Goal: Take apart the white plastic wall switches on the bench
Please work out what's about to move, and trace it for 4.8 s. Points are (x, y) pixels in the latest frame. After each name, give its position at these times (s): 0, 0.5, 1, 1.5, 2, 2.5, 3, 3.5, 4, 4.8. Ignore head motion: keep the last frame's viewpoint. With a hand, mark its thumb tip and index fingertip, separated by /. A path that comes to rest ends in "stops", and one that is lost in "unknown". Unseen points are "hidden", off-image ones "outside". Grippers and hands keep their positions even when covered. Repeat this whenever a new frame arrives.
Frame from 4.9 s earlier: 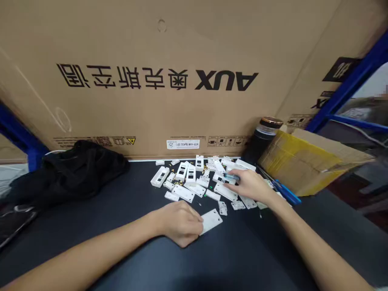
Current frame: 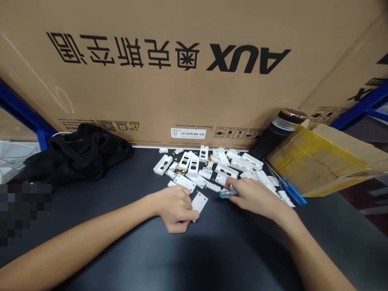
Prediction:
small teal screwdriver: (228, 193) (227, 198) (230, 194) (255, 183) (217, 198) (209, 198) (223, 183) (220, 177) (236, 174) (207, 187)
flat white switch back plate: (198, 205) (201, 222) (206, 217) (204, 215) (203, 216) (203, 216) (202, 215) (203, 214) (204, 213) (201, 210)
left hand: (186, 219)/(185, 218) (185, 218)/(184, 217) (190, 215)/(187, 216) (181, 217)/(179, 217) (179, 219)/(179, 217) (183, 227)/(181, 225) (182, 224)/(181, 224) (182, 220)/(181, 221) (182, 219)/(180, 220) (196, 186)/(192, 190)
right hand: (233, 193)/(229, 191) (231, 198)/(225, 197) (233, 193)/(227, 194) (245, 181)/(262, 195) (226, 196)/(223, 201) (219, 197)/(209, 191) (229, 186)/(229, 190) (218, 178)/(219, 179) (229, 176)/(226, 180) (207, 201)/(211, 202)

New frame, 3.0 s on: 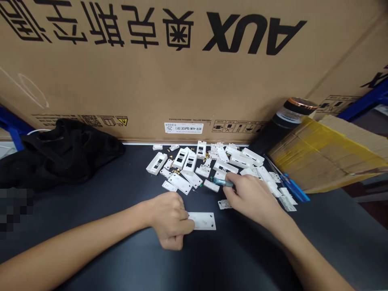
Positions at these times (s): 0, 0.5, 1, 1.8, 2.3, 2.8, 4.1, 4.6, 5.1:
small teal screwdriver: (223, 183) (220, 177) (238, 174) (206, 189) (202, 204) (292, 220) (243, 165) (258, 162) (273, 159)
flat white switch back plate: (201, 221) (202, 219) (202, 219) (199, 220) (199, 220) (199, 220) (202, 221) (198, 195) (197, 192)
white slotted switch housing: (226, 168) (226, 168) (226, 168) (226, 168) (226, 168) (226, 168) (219, 166) (217, 208) (211, 201)
left hand: (179, 229)/(177, 229) (179, 225)/(177, 226) (179, 224)/(177, 225) (193, 188)/(190, 191) (185, 192)/(185, 198) (189, 208)/(183, 214) (202, 234)/(182, 218) (193, 208)/(185, 213) (158, 146)/(150, 155)
right hand: (230, 185)/(230, 189) (218, 178)/(219, 179) (230, 177)/(227, 181) (206, 206)/(211, 207) (192, 233)/(203, 230) (211, 199)/(217, 204) (227, 176)/(226, 178) (231, 215)/(231, 223) (221, 207)/(227, 215)

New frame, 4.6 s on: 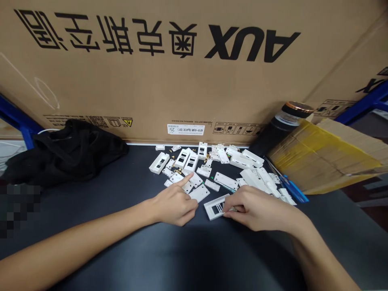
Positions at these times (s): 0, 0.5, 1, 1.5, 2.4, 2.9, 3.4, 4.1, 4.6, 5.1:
small teal screwdriver: (256, 163) (270, 161) (283, 158) (265, 155) (262, 155) hidden hidden hidden hidden hidden
white slotted switch housing: (217, 207) (211, 200) stops
flat white switch back plate: (226, 182) (226, 182) (226, 182) (218, 182) (218, 178) hidden hidden hidden hidden hidden
left hand: (193, 206)/(186, 211) (161, 146)/(153, 155) (161, 146)/(161, 146) (163, 148)/(160, 147) (147, 141)/(147, 141) (145, 152)/(144, 150) (143, 155)/(142, 152) stops
right hand: (230, 213)/(230, 221) (220, 205)/(226, 213) (247, 168)/(247, 161) (233, 169)/(234, 165) (239, 169)/(241, 161) (249, 180)/(252, 170) unknown

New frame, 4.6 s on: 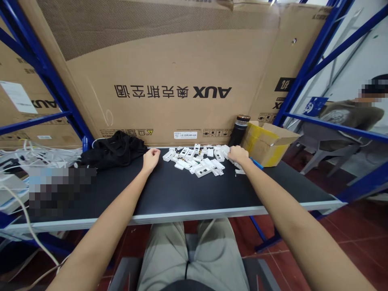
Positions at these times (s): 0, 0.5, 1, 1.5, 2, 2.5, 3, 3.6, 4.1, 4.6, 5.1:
small teal screwdriver: hidden hidden hidden hidden hidden hidden hidden hidden (235, 170) (214, 181) (212, 179)

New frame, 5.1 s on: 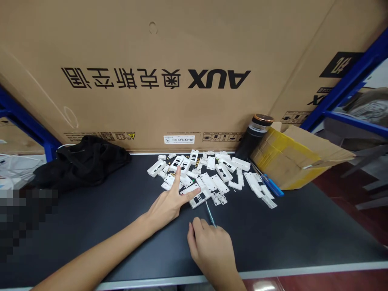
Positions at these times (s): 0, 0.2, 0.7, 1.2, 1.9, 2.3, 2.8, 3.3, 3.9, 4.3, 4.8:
white slotted switch housing: (199, 198) (200, 199) (200, 201) (200, 206) (203, 206) (200, 199) (201, 197) (199, 199) (200, 200) (198, 199) (197, 199)
left hand: (173, 197)/(198, 189) (179, 198)/(199, 190) (184, 211)/(189, 214) (177, 219)/(174, 224) (179, 206)/(184, 209) (181, 203)/(187, 206) (191, 211)/(207, 202) (179, 200)/(191, 204) (174, 201)/(203, 195) (181, 198)/(198, 192) (183, 199)/(191, 200)
right hand: (195, 224)/(197, 234) (195, 224)/(196, 234) (196, 224)/(195, 220) (200, 220)/(198, 221) (199, 221)/(198, 217) (197, 220)/(197, 209) (200, 219)/(199, 215) (199, 219)/(198, 215) (198, 219)/(198, 216) (197, 220)/(196, 217) (200, 221)/(200, 230)

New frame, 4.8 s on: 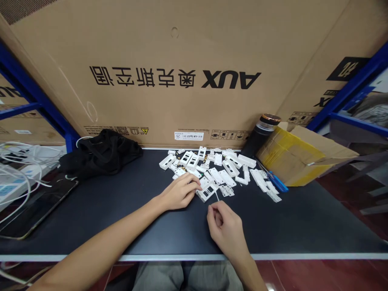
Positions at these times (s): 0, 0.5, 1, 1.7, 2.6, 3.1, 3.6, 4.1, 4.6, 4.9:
small teal screwdriver: (218, 200) (222, 208) (220, 206) (220, 203) (237, 209) (235, 209) (233, 208) (229, 207) (230, 211) (235, 220)
white slotted switch housing: (207, 190) (208, 191) (208, 191) (206, 191) (204, 197) (169, 158) (159, 153) (154, 158) (147, 164) (143, 190)
left hand: (194, 189)/(202, 190) (194, 191)/(204, 193) (192, 196)/(209, 193) (189, 188)/(205, 190) (195, 196)/(201, 200) (165, 164)/(167, 162) (161, 161)/(161, 156) (163, 158)/(159, 160) (152, 163)/(147, 163) (146, 194)/(147, 195)
right hand: (211, 208)/(210, 216) (207, 218)/(204, 222) (204, 211)/(207, 219) (212, 217)/(208, 219) (215, 210)/(212, 213) (208, 212)/(209, 216) (207, 213)/(208, 218) (207, 213)/(207, 218) (206, 218)/(208, 220) (211, 229)/(212, 230)

